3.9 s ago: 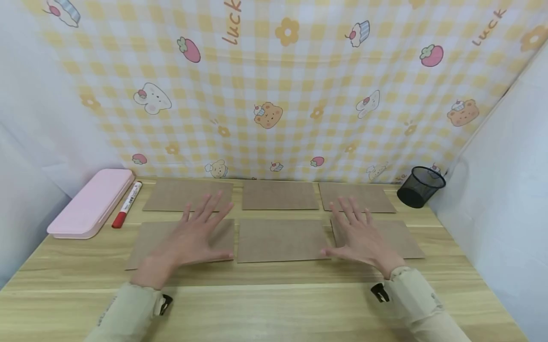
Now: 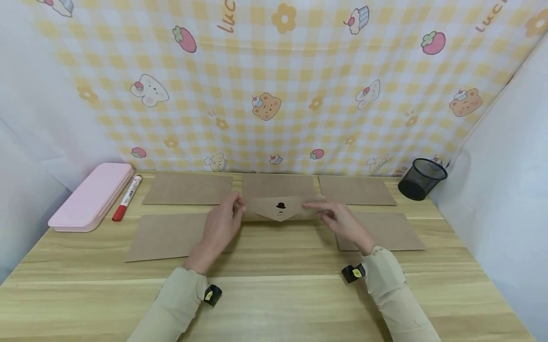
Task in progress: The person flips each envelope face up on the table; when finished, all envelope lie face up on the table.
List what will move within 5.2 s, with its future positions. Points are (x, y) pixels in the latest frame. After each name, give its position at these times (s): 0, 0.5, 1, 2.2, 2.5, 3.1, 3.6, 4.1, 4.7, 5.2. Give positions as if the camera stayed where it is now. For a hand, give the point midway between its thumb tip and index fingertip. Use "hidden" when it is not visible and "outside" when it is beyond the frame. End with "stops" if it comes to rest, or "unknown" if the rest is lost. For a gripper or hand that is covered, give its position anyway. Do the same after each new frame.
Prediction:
brown paper envelope: (281, 209) (282, 209) (284, 226) (286, 230) stops
left hand: (241, 208) (241, 211) (247, 220) (233, 214) (172, 235) (148, 257) (123, 232) (122, 231) (134, 230) (135, 225)
right hand: (308, 213) (309, 212) (311, 215) (307, 221) (252, 227) (219, 250) (220, 230) (213, 228) (216, 226) (216, 218)

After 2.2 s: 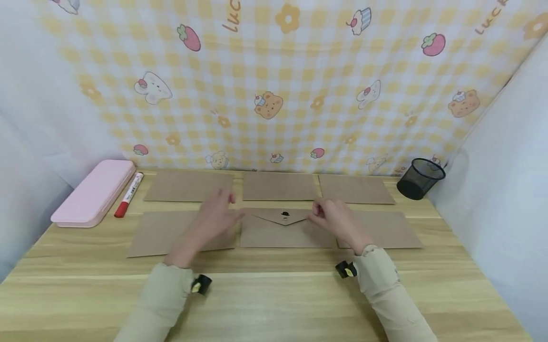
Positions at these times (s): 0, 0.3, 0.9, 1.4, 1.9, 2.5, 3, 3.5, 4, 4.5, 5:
left hand: (235, 212) (175, 232) (151, 253) (126, 229) (125, 228) (137, 227) (138, 221) (154, 238) (156, 233) (159, 192) (168, 194)
right hand: (307, 218) (254, 224) (221, 247) (222, 227) (216, 225) (218, 223) (219, 216) (216, 235) (217, 236) (216, 199) (217, 204)

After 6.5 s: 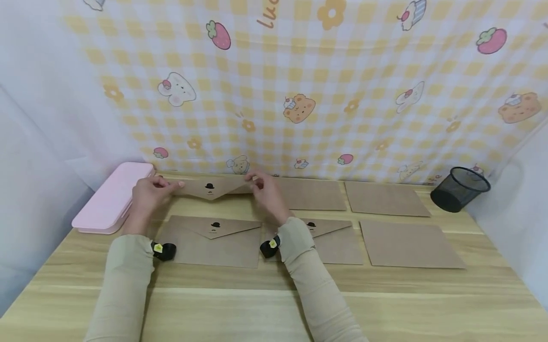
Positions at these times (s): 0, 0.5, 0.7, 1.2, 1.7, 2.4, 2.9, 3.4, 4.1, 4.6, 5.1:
brown paper envelope: (212, 187) (212, 181) (212, 173) (218, 185) (217, 194) stops
left hand: (170, 188) (166, 173) (170, 168) (176, 188) (180, 196) (179, 194) (184, 178) (208, 281) (290, 202) (281, 200) (268, 189)
right hand: (244, 184) (249, 175) (253, 168) (248, 186) (245, 205) (241, 201) (329, 199) (345, 213) (332, 204) (333, 201) (345, 189)

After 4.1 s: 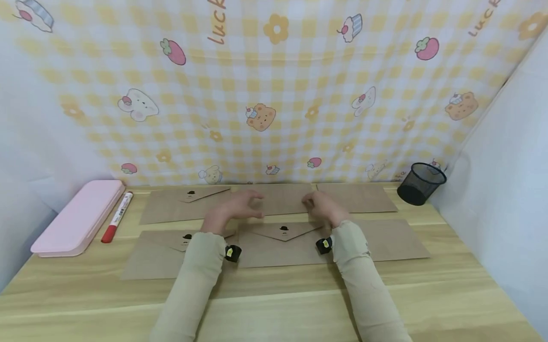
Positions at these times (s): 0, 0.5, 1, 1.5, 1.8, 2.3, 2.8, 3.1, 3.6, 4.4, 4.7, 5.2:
brown paper envelope: (278, 199) (279, 197) (279, 196) (277, 193) (278, 193) (279, 193) (280, 193) (280, 192) (284, 185) (279, 192) (277, 194) (276, 198)
left hand: (261, 207) (252, 206) (239, 196) (236, 195) (239, 196) (242, 193) (245, 195) (245, 194) (250, 176) (248, 201) (249, 205) (249, 206)
right hand: (303, 206) (304, 203) (314, 190) (310, 190) (311, 189) (312, 189) (315, 187) (313, 185) (319, 177) (303, 194) (299, 197) (296, 201)

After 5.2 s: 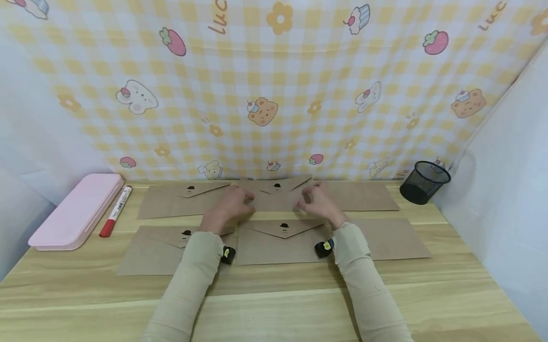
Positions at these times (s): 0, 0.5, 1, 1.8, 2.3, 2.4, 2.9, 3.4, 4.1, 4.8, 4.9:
left hand: (250, 203) (250, 202) (249, 201) (249, 200) (248, 200) (247, 200) (260, 200) (329, 237) (357, 256) (345, 219) (341, 217)
right hand: (297, 198) (295, 204) (293, 203) (297, 204) (297, 205) (296, 204) (306, 197) (355, 228) (398, 249) (426, 240) (428, 241)

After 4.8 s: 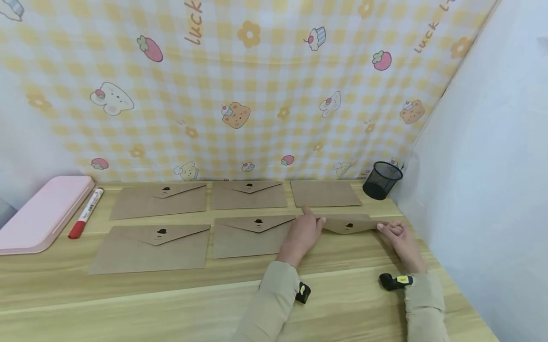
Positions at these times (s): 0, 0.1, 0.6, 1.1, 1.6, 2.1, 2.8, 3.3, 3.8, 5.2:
brown paper envelope: (348, 224) (348, 224) (348, 222) (348, 223) (349, 222) (346, 219) (341, 217) (340, 215) (338, 217) (335, 221)
left hand: (312, 213) (309, 211) (310, 222) (311, 226) (316, 224) (311, 221) (307, 231) (310, 236) (314, 229) (317, 238)
right hand: (382, 229) (383, 230) (378, 228) (378, 228) (380, 225) (381, 219) (377, 219) (374, 219) (371, 220) (369, 221)

